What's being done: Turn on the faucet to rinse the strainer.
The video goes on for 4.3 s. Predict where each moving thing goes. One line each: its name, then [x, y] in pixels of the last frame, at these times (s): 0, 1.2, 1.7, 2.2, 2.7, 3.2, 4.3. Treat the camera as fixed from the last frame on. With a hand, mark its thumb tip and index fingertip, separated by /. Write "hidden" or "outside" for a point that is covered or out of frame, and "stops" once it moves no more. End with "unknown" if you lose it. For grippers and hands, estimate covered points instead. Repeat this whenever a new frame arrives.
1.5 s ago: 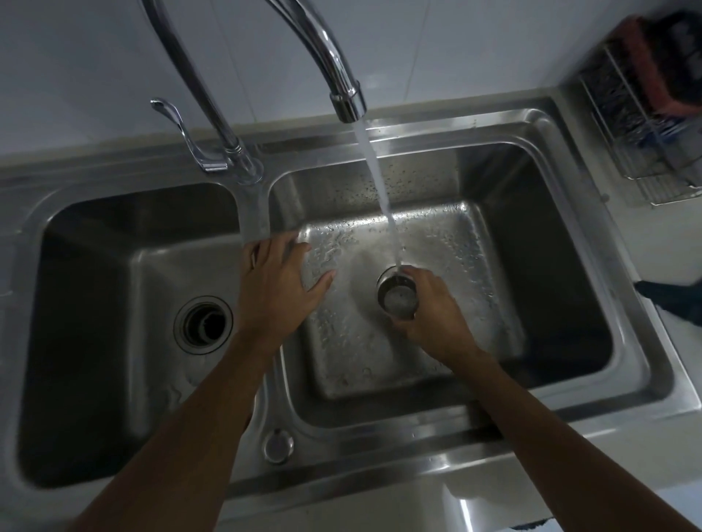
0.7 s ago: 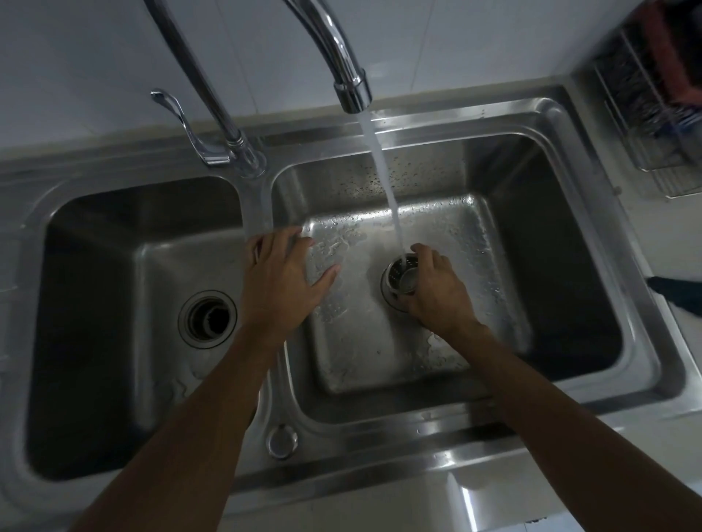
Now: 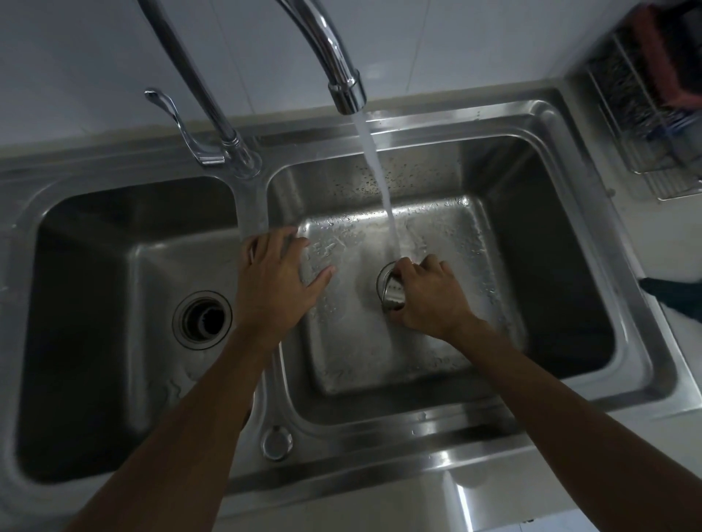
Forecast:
metal sink strainer basket: [394, 291] [351, 337] [359, 336] stops
metal sink strainer basket: [438, 309] [438, 309] [427, 310] [408, 275] [399, 268] [410, 265] [408, 271]
left hand: [328, 267]/[301, 244] [330, 267]/[302, 243] [332, 271]/[306, 245] [347, 283]/[328, 232] [345, 284]/[329, 237] stops
right hand: [390, 314]/[402, 273] [355, 366]/[345, 308] [417, 324]/[429, 282] [393, 291]/[422, 258] [385, 288]/[411, 246] [393, 284]/[422, 240] [390, 274]/[410, 271]

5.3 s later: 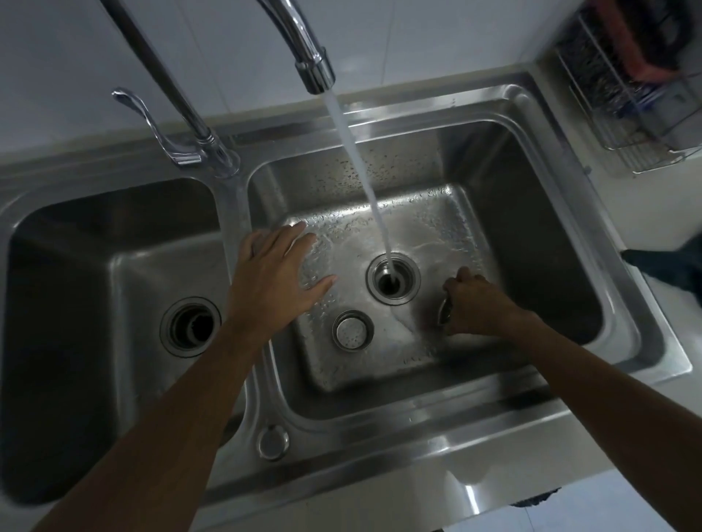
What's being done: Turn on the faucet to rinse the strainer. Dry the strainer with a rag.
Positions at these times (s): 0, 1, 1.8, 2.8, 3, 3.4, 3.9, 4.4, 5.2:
metal sink strainer basket: [445, 313] [411, 316] [409, 315] [409, 315] [409, 315] [409, 315] [409, 315] [419, 305] [413, 263]
dark teal rag: [676, 267] [676, 267] [676, 267] [676, 267] [676, 267] outside outside [525, 274] [394, 244]
chrome faucet lever: [151, 125] [151, 125] [151, 125] [154, 121] [164, 137] stops
left hand: [333, 275]/[308, 235] [333, 274]/[307, 234] [199, 186]/[150, 161] [149, 109]/[127, 90] [258, 188]/[205, 172] [601, 297]/[532, 236] [606, 277]/[562, 240] [435, 321]/[426, 291] [377, 224]/[414, 235]
right hand: [440, 333]/[447, 292] [411, 349]/[420, 298] [279, 229]/[277, 210] [214, 137]/[196, 146] [311, 195]/[316, 186] outside outside [508, 260]/[507, 237] [397, 267]/[394, 219]

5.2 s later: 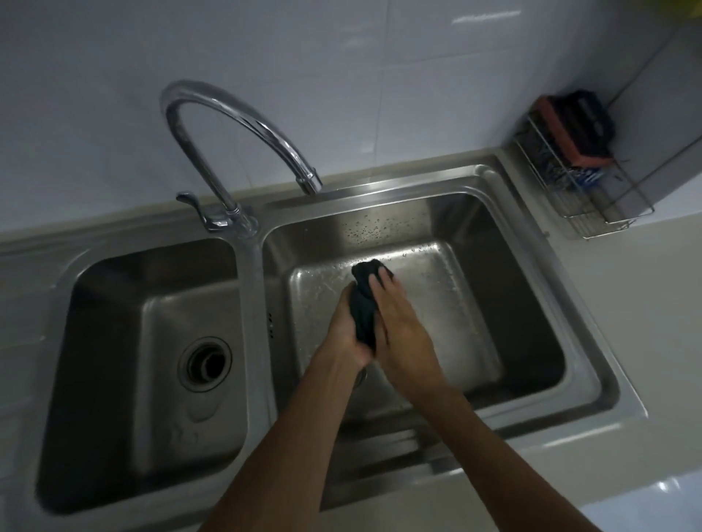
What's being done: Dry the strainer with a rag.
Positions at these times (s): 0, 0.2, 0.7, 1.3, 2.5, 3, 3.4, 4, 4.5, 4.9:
metal sink strainer basket: [360, 375] [360, 375] [360, 375] [360, 375] [360, 375] [360, 375] [360, 375] [354, 369] [351, 358] [348, 347]
metal sink strainer basket: [401, 313] [398, 302] [392, 270] [409, 291] [431, 341] [430, 347] [422, 351] [414, 361] stops
dark teal rag: [366, 298] [383, 291] [436, 282] [436, 286] [460, 343] [499, 303] [491, 311] [444, 324] [347, 306] [322, 297]
left hand: [364, 280]/[395, 289] [373, 278]/[398, 289] [389, 255]/[411, 273] [426, 303]/[393, 233] [444, 359]/[429, 311] [432, 372]/[420, 329] [419, 374]/[409, 331] [363, 389]/[359, 349] [331, 329]/[350, 319] [320, 318]/[346, 307]
right hand: [378, 315]/[375, 276] [392, 295]/[389, 261] [424, 306]/[420, 265] [416, 299]/[404, 284] [439, 339]/[425, 341] [488, 302]/[474, 291] [484, 303]/[469, 294] [441, 310]/[431, 303] [336, 334]/[329, 303] [330, 317]/[322, 290]

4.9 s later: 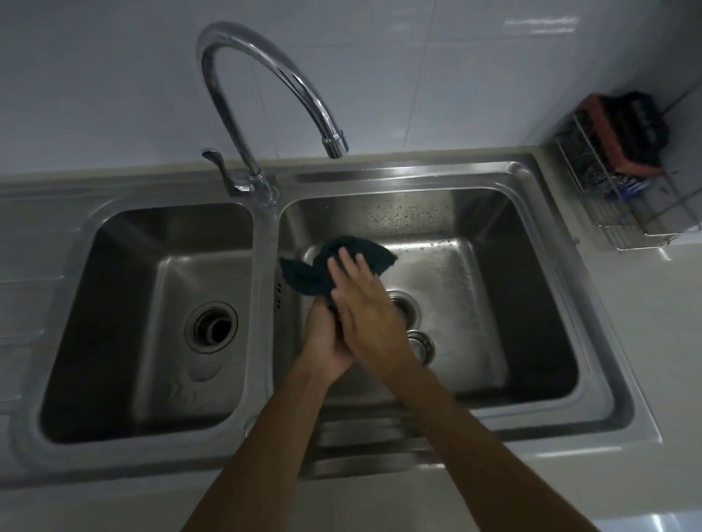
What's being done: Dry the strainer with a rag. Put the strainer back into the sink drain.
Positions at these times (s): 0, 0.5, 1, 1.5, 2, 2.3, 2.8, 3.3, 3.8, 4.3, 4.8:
metal sink strainer basket: [359, 325] [354, 307] [381, 299] [404, 293] [402, 313] [388, 313] [391, 317] [398, 302] [370, 309] [202, 290] [193, 325]
dark teal rag: [335, 265] [348, 280] [390, 272] [409, 314] [425, 318] [660, 283] [685, 297] [681, 329] stops
left hand: [330, 293]/[357, 287] [349, 283]/[366, 291] [391, 321]/[379, 253] [413, 314]/[398, 262] [416, 340]/[411, 293] [396, 339]/[375, 283] [402, 341]/[375, 289] [420, 323]/[384, 263] [392, 328]/[350, 278] [211, 326]/[162, 288] [184, 344]/[145, 309]
right hand: [340, 291]/[336, 264] [375, 260]/[361, 268] [380, 298]/[368, 295] [410, 288]/[401, 281] [436, 299]/[424, 299] outside/[700, 266] [639, 320]/[683, 302] [379, 326]/[400, 282] [356, 326]/[374, 295] [196, 318]/[214, 261] [203, 338]/[204, 303]

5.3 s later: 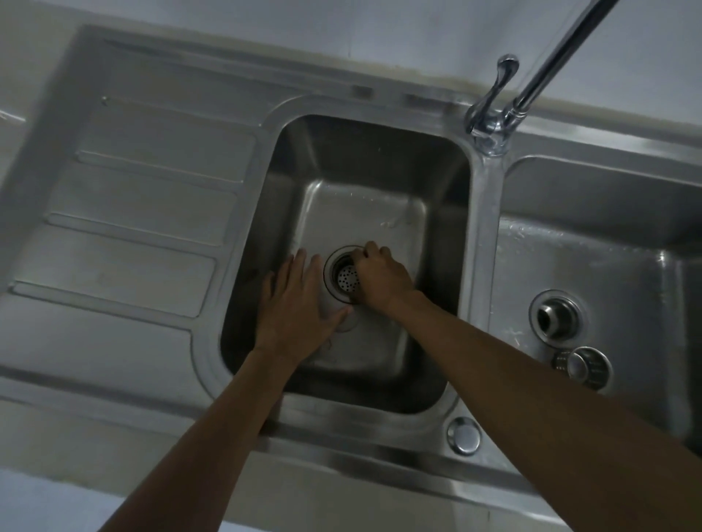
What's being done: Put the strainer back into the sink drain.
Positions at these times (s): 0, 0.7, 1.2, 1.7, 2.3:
metal sink strainer basket: [348, 276] [367, 280] stops
metal sink strainer basket: [585, 367] [585, 367] [571, 368] [559, 318] [573, 322]
left hand: [353, 302]/[314, 248] [613, 384]/[605, 312] [579, 389]/[567, 317] [564, 358]/[538, 290] [570, 357]/[551, 299]
right hand: [357, 294]/[358, 257] [618, 343]/[630, 308] [573, 376]/[581, 338] [558, 337]/[570, 295] [570, 342]/[590, 301]

